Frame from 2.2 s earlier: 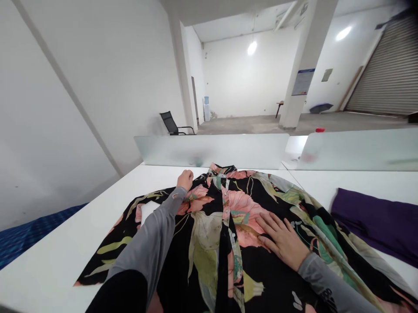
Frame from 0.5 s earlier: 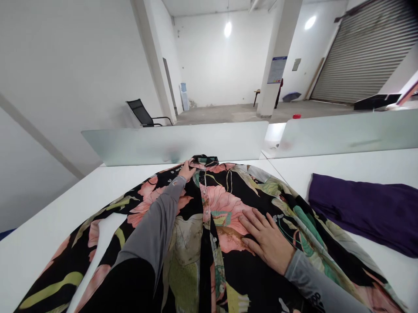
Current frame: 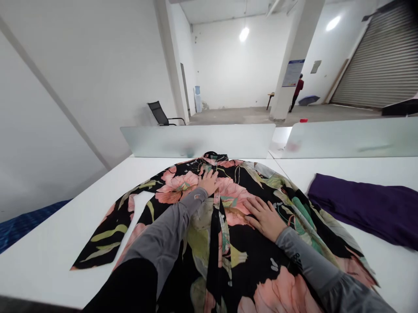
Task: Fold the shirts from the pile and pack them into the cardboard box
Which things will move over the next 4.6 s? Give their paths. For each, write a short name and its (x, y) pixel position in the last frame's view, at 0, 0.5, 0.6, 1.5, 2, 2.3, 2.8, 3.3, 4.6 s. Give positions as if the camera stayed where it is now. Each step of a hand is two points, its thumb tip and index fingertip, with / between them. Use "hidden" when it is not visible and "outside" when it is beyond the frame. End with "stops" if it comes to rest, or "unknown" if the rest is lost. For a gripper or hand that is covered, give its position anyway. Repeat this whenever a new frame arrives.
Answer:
left hand: (222, 183)/(220, 174) (216, 237)/(214, 235) (218, 238)/(211, 240) (211, 235)/(210, 239) (216, 236)/(207, 241) (209, 234)/(208, 238) (210, 232)/(209, 236) (208, 233)/(210, 236) (194, 280)/(198, 283)
right hand: (247, 216)/(243, 202) (246, 212)/(242, 199) (245, 211)/(240, 200) (227, 230)/(229, 232) (222, 235)/(230, 237) (227, 232)/(230, 236) (227, 232)/(230, 236) (223, 229)/(227, 233) (221, 230)/(215, 226)

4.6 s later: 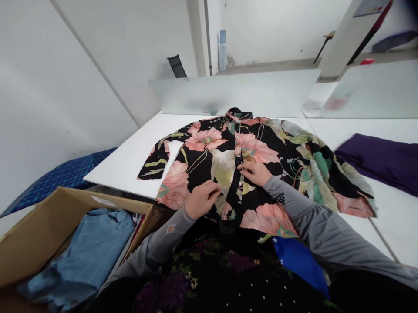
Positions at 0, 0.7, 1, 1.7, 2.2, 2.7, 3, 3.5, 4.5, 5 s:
left hand: (220, 192)/(222, 195) (220, 214)/(224, 218) (222, 212)/(223, 216) (183, 196)/(182, 194) (237, 160)/(242, 156) (241, 164)/(242, 154) (243, 162)/(245, 150) (243, 169)/(248, 159) (245, 167)/(247, 155) (238, 237)/(230, 215)
right hand: (241, 172)/(236, 170) (241, 173)/(236, 170) (241, 173)/(236, 170) (243, 175)/(240, 173) (247, 171)/(248, 173) (291, 160)/(290, 158) (303, 161)/(298, 158) (287, 186)/(287, 185) (250, 209)/(245, 197) (250, 182)/(246, 174)

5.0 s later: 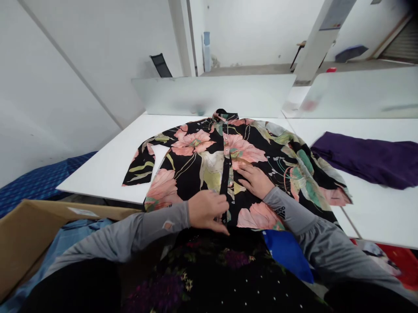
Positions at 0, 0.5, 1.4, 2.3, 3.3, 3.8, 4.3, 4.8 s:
black floral shirt: (229, 165) (228, 167) (230, 168) (229, 172) (230, 170) (228, 173) (226, 171) (224, 174)
left hand: (230, 232)/(222, 211) (219, 200)/(219, 204) (237, 159)/(238, 157) (239, 165)/(240, 156) (239, 166)/(240, 157) (240, 166)/(240, 157) (268, 158)/(262, 134) (287, 129)/(288, 131)
right hand: (239, 179)/(235, 171) (236, 211)/(228, 202) (238, 171)/(236, 172) (365, 144)/(369, 137) (349, 219)/(351, 224) (352, 155)/(347, 154) (302, 125)/(307, 126) (329, 177)/(333, 184)

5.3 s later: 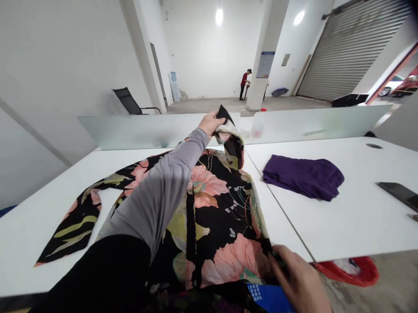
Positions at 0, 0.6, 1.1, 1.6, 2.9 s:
black floral shirt: (193, 207) (191, 203) (195, 201) (197, 197) (193, 196)
left hand: (225, 122)/(226, 118) (175, 152)/(176, 148) (173, 167)/(169, 159) (173, 176)/(169, 166) (105, 214)/(96, 208)
right hand: (270, 256)/(270, 256) (247, 273)/(240, 275) unknown

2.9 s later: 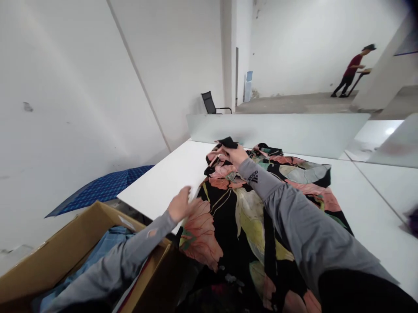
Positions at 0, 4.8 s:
black floral shirt: (261, 209) (270, 217)
left hand: (199, 196)/(193, 189) (238, 238)/(243, 217)
right hand: (219, 146)/(221, 149) (297, 208)/(290, 199)

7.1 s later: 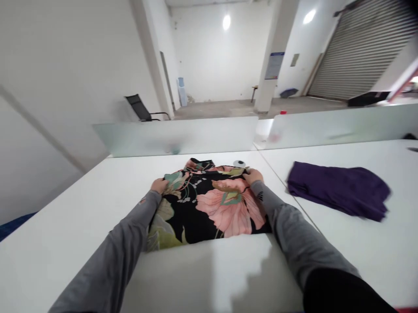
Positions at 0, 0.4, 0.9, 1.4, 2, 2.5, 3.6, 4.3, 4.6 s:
black floral shirt: (209, 204) (201, 203) (208, 228) (212, 236) (215, 234) (219, 239) (201, 247) (196, 219) (190, 220)
left hand: (171, 177)/(168, 181) (164, 240)/(174, 221) (139, 276)/(165, 254) (200, 215)/(200, 204) (188, 227)/(186, 207) (178, 310)/(191, 292) outside unknown
right hand: (241, 173)/(241, 173) (252, 227)/(242, 208) (283, 257)/(260, 243) (216, 214)/(211, 201) (233, 189)/(233, 182) (249, 199)/(251, 198) (246, 243)/(236, 234) (203, 189)/(212, 191) (201, 178)/(205, 180)

